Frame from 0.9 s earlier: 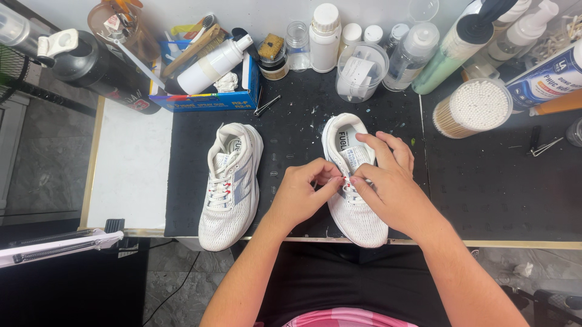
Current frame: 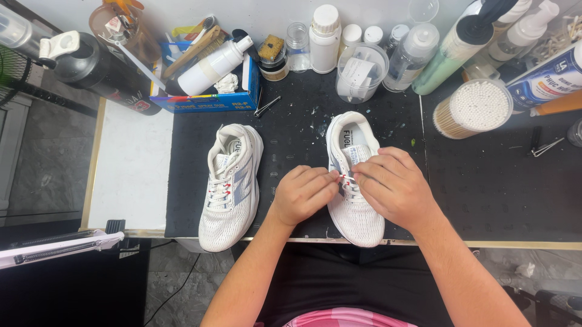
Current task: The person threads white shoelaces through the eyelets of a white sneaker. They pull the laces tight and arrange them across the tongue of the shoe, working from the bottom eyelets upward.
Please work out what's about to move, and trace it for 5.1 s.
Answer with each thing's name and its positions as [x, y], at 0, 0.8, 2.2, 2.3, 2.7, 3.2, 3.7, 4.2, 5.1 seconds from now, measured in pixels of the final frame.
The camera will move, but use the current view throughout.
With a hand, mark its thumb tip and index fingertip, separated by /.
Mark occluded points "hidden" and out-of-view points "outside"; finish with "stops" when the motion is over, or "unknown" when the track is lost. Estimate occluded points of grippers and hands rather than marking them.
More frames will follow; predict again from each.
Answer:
left hand: [337, 186]/[335, 185] [340, 182]/[341, 178] [333, 174]/[332, 172] [334, 165]/[333, 176] [339, 170]/[340, 175] [339, 170]/[342, 170] [341, 174]/[340, 166] [343, 181]/[342, 173] [340, 178]/[338, 170]

